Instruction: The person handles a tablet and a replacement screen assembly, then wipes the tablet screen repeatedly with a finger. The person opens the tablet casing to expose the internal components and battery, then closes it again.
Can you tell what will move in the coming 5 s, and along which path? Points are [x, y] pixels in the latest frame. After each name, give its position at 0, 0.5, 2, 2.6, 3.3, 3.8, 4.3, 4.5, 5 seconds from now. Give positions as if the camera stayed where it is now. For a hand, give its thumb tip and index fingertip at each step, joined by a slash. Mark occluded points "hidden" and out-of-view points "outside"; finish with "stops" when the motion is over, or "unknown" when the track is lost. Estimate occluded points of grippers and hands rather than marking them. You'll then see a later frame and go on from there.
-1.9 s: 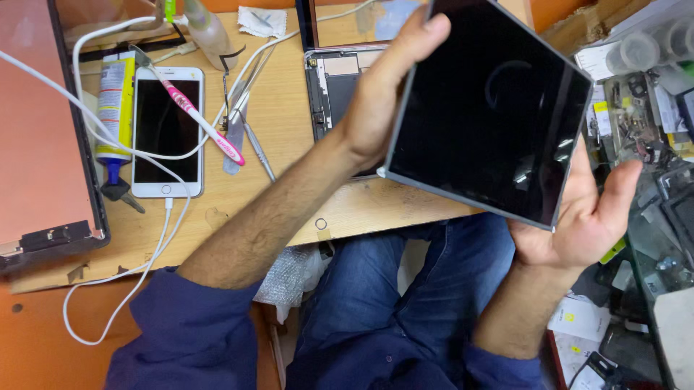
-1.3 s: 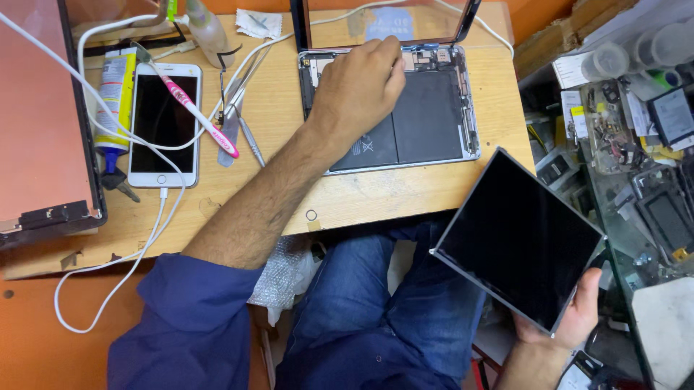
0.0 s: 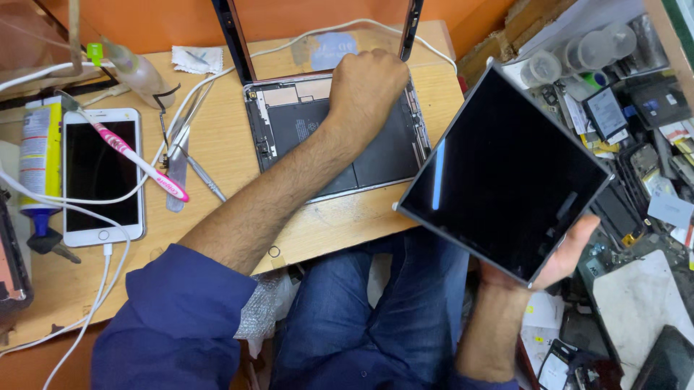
black LCD panel with silver rim: [504, 173] [496, 92] [503, 111] [491, 110] [492, 117] [491, 119] [493, 123] stops
left hand: [380, 79]/[381, 79] [381, 76]/[383, 78] [353, 70]/[359, 64] [349, 72]/[357, 66] [355, 75]/[351, 72] [371, 65]/[375, 93] [342, 67]/[369, 94] [332, 65]/[369, 95] [327, 65]/[368, 90]
right hand: [596, 227]/[559, 177] [571, 152]/[546, 104] [570, 169]/[547, 120] [564, 161]/[534, 121] [568, 163]/[536, 121] [568, 167]/[534, 126] [569, 172]/[543, 126] [577, 171]/[544, 130] [570, 173]/[539, 133]

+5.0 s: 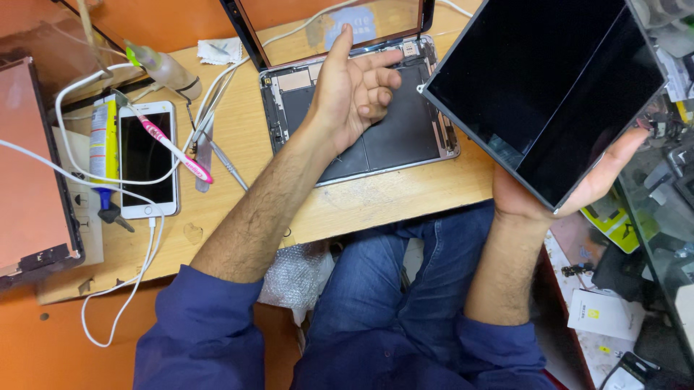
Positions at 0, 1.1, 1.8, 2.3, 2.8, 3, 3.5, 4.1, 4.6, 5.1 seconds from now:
black LCD panel with silver rim: [544, 89] [539, 80] [540, 73] [466, 105] [417, 133] [419, 121] [441, 108] [419, 83] [379, 101] outside
black-bordered touchscreen glass: [331, 16] [331, 16] [331, 16] [331, 6] [351, 33] [385, 52] [392, 141] [406, 90] [358, 122] outside
left hand: [350, 30]/[399, 55] [407, 56]/[408, 44] outside/[379, 5] outside [286, 11]/[286, 3] [314, 40]/[310, 24] [316, 149]/[336, 139] [339, 40]/[332, 4] outside outside
right hand: [642, 141]/[603, 93] [652, 131]/[613, 75] [648, 130]/[609, 72] [589, 101]/[531, 69] [508, 92]/[469, 86] [508, 85]/[470, 89] [512, 90]/[474, 75] [554, 63]/[483, 53] [447, 109]/[403, 79] [17, 341]/outside

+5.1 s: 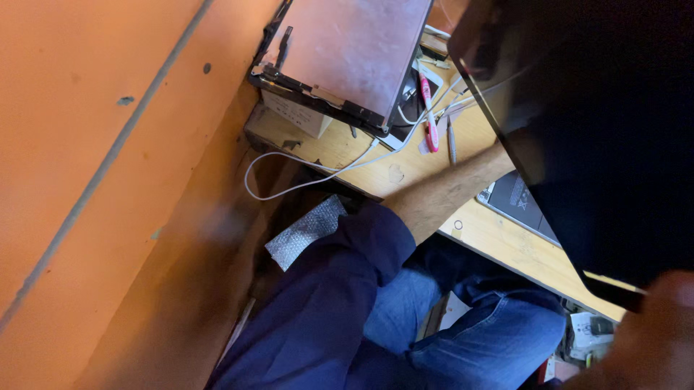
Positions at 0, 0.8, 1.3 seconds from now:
black LCD panel with silver rim: [596, 135] [381, 10] [348, 39]
black-bordered touchscreen glass: [591, 141] [375, 16] [341, 43]
left hand: [611, 108]/[607, 112] [672, 131]/[654, 136] [660, 123]/[636, 136]
right hand: [604, 244]/[639, 191] [362, 65]/[348, 11] [308, 97]/[306, 53]

